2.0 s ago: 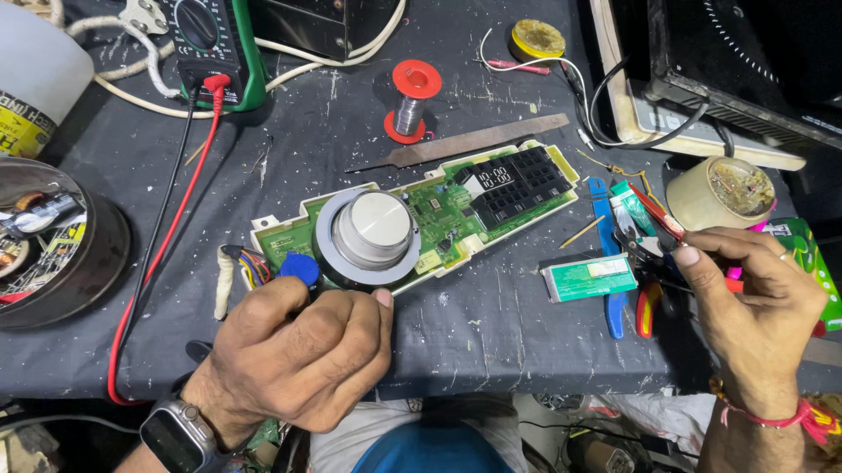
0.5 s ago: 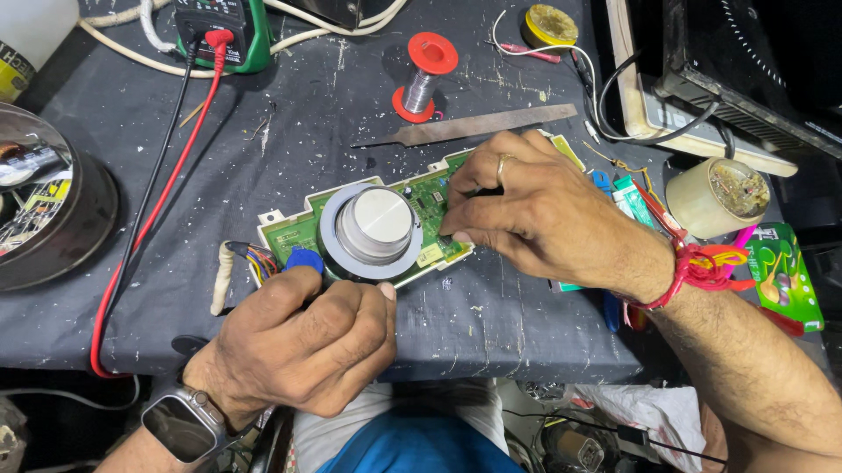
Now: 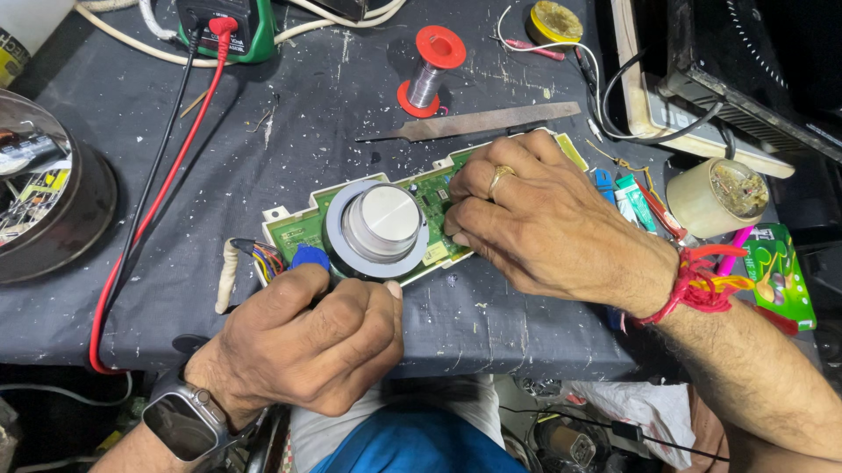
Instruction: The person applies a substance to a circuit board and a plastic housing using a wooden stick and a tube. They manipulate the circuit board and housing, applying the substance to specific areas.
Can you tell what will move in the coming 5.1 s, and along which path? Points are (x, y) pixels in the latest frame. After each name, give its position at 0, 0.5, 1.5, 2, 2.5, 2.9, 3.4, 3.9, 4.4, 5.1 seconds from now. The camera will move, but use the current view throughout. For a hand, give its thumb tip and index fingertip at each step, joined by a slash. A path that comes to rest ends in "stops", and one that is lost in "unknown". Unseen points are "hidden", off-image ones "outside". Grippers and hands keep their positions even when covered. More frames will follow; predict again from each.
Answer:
right hand: (460, 246)/(458, 224) (469, 251)/(455, 225) (492, 224)/(472, 216) (491, 257)/(461, 234) (489, 259)/(453, 240) (485, 241)/(470, 224) (481, 237)/(493, 213) (503, 227)/(533, 186) (499, 229)/(520, 180) (484, 228)/(477, 207)

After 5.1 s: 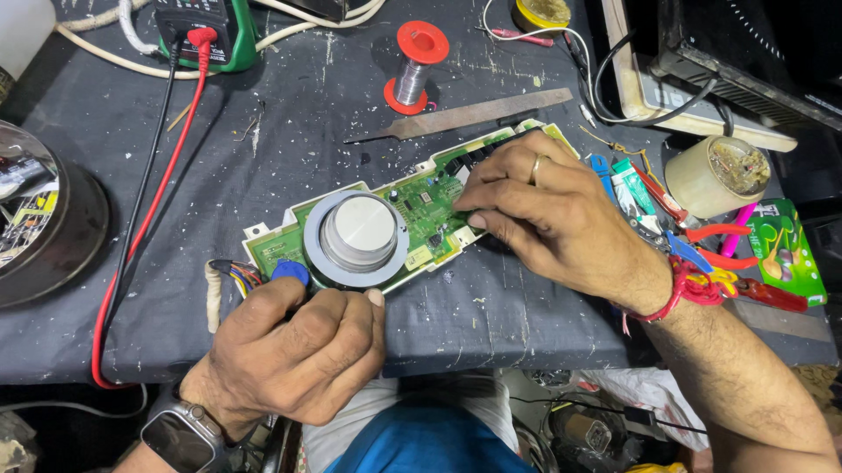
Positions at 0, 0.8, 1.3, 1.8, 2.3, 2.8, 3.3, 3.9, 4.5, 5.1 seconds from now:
green circuit board in white plastic housing: (412, 215) (395, 216) (411, 202) (443, 175) (418, 216) (395, 339) outside (449, 358) stops
white adhesive tube: hidden hidden hidden hidden (738, 140) (572, 200) (438, 264) (447, 304) (484, 365) (494, 370)
small white tube cap: hidden hidden hidden hidden (786, 103) (545, 182) (397, 250) (414, 291) (437, 396) (451, 399)
left hand: (373, 297)/(377, 303) (320, 326)/(312, 313) (318, 314)/(337, 292) (363, 204)/(343, 160) (341, 238)/(335, 199) (239, 434)/(252, 335) outside outside (440, 433)/(431, 406) (454, 415)/(429, 402)
right hand: (470, 223)/(460, 202) (684, 186)/(689, 174) (659, 160)/(657, 147) (626, 194)/(647, 190) (756, 123)/(757, 125) (569, 215)/(575, 199) (437, 259)/(447, 245) (443, 313)/(459, 291) (478, 375)/(473, 354) (482, 390)/(479, 359)

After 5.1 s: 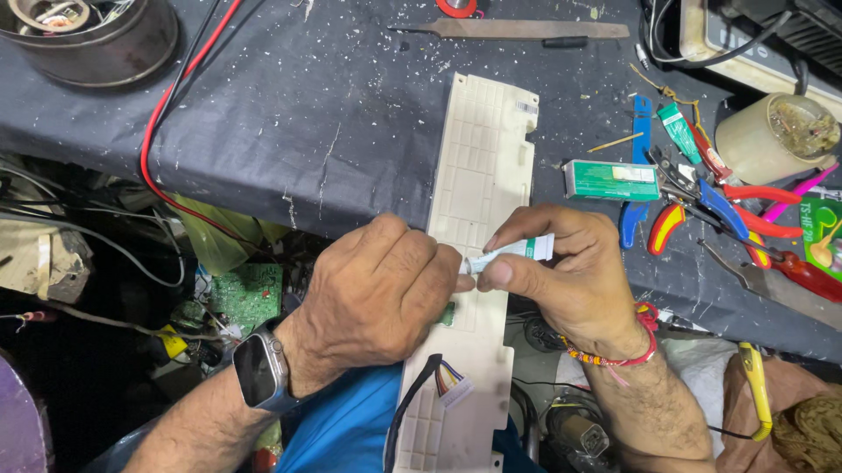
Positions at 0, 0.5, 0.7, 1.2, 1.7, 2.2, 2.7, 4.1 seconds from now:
white adhesive tube: (510, 252) (522, 245) (526, 229) (483, 257) (460, 264) (463, 267) (457, 278) (456, 277)
left hand: (464, 273)/(443, 252) (459, 267)/(448, 235) (448, 234)/(429, 233) (363, 202)/(374, 218) (378, 214)/(391, 234) (382, 215)/(391, 246) (382, 216)/(393, 248) (391, 217)/(401, 236)
right hand: (494, 269)/(497, 246) (495, 258)/(506, 244) (503, 246)/(507, 229) (463, 278)/(463, 258) (439, 280)/(446, 268) (440, 279)/(445, 271) (435, 289)/(442, 279) (438, 287)/(438, 274)

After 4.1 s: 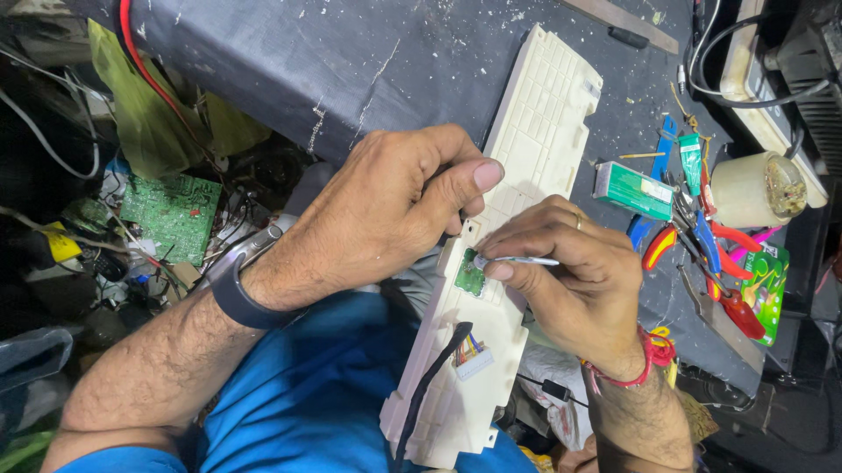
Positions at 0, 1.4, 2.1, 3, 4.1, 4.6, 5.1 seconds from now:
white adhesive tube: (518, 260) (573, 224) (606, 241) (697, 207) (642, 139) stops
green adhesive tube: (691, 164) (691, 164) (691, 164) (691, 164) (779, 140) (648, 180) (669, 202)
small white tube cap: hidden (501, 209) (559, 225) (636, 167) (628, 118) stops
small green tube cap: hidden hidden hidden hidden (712, 156) (597, 190) hidden
left hand: (493, 170)/(473, 194) (492, 208)/(503, 193) (540, 243)/(588, 209) (592, 203)/(638, 161) (584, 170)/(594, 113) (570, 201)/(601, 165) (596, 202)/(536, 223)
right hand: (492, 265)/(499, 251) (550, 225)/(570, 209) (587, 239)/(597, 229) (682, 200)/(689, 191) (767, 169)/(768, 166) (638, 194)/(626, 171) (654, 224)/(650, 195)

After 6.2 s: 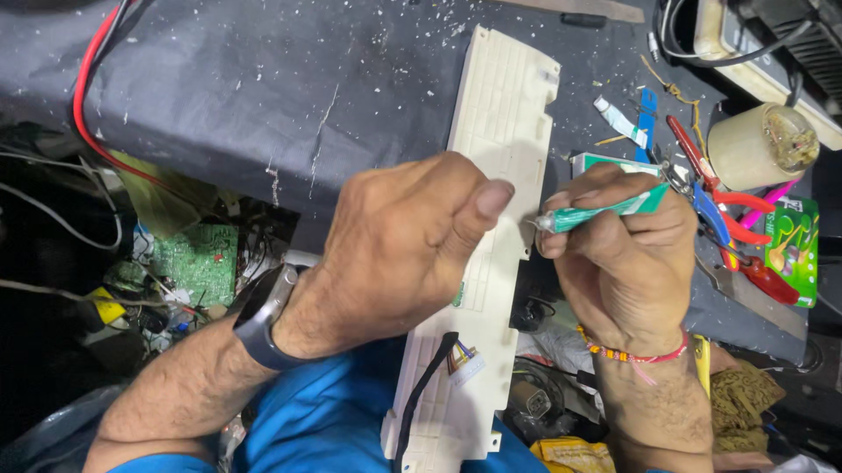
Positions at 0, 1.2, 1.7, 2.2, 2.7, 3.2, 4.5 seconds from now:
green adhesive tube: (603, 210) (482, 255) (479, 260) (485, 255) (485, 269) (516, 239) (531, 241)
small green tube cap: hidden hidden hidden hidden hidden (460, 177) (504, 233)
left hand: (501, 194)/(470, 211) (433, 162)/(428, 197) (430, 164)/(423, 206) (432, 163)/(427, 200) (429, 164)/(429, 197) (434, 195)/(445, 167) (477, 261)/(497, 199)
right hand: (595, 228)/(576, 219) (459, 269)/(463, 260) (453, 272)/(460, 263) (458, 267)/(464, 262) (457, 284)/(462, 274) (496, 256)/(494, 237) (531, 243)/(530, 227)

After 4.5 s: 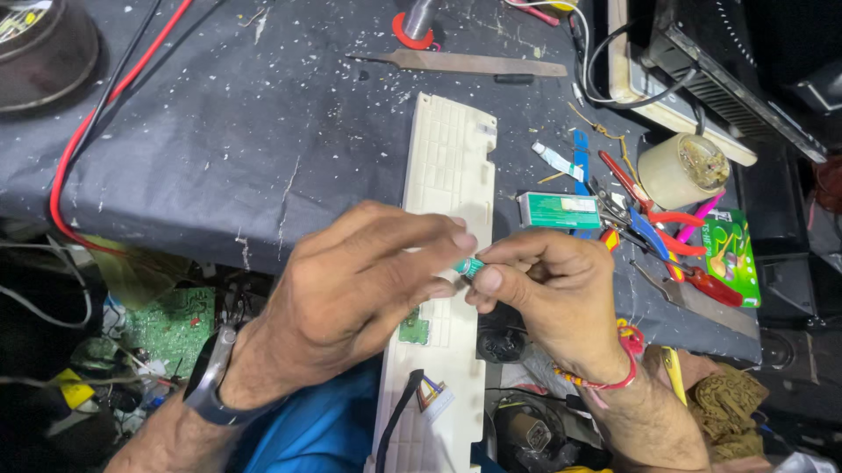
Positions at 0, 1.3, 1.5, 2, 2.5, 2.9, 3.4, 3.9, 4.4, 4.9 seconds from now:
green circuit board in white plastic housing: (441, 296) (419, 303) (434, 298) (441, 290) (441, 281) (451, 279) (450, 285) stops
green adhesive tube: (484, 269) (583, 155) stops
thin wooden stick: (553, 177) (558, 188) (556, 188) (603, 127) (487, 287) (466, 300) (462, 295) stops
small green tube cap: (462, 264) hidden hidden (577, 178) stops
left hand: (432, 297)/(441, 242) (358, 441)/(363, 446) (352, 472)/(356, 466) outside/(365, 466) outside/(375, 438) outside/(378, 441) outside/(388, 438) outside/(385, 442) outside/(393, 431) outside/(391, 440)
right hand: (483, 272)/(481, 258) (578, 195)/(573, 180) (568, 196)/(559, 185) (604, 143)/(613, 129) (487, 311)/(488, 297) (449, 311)/(449, 296) (433, 305)/(439, 294) (429, 316)/(435, 304) stops

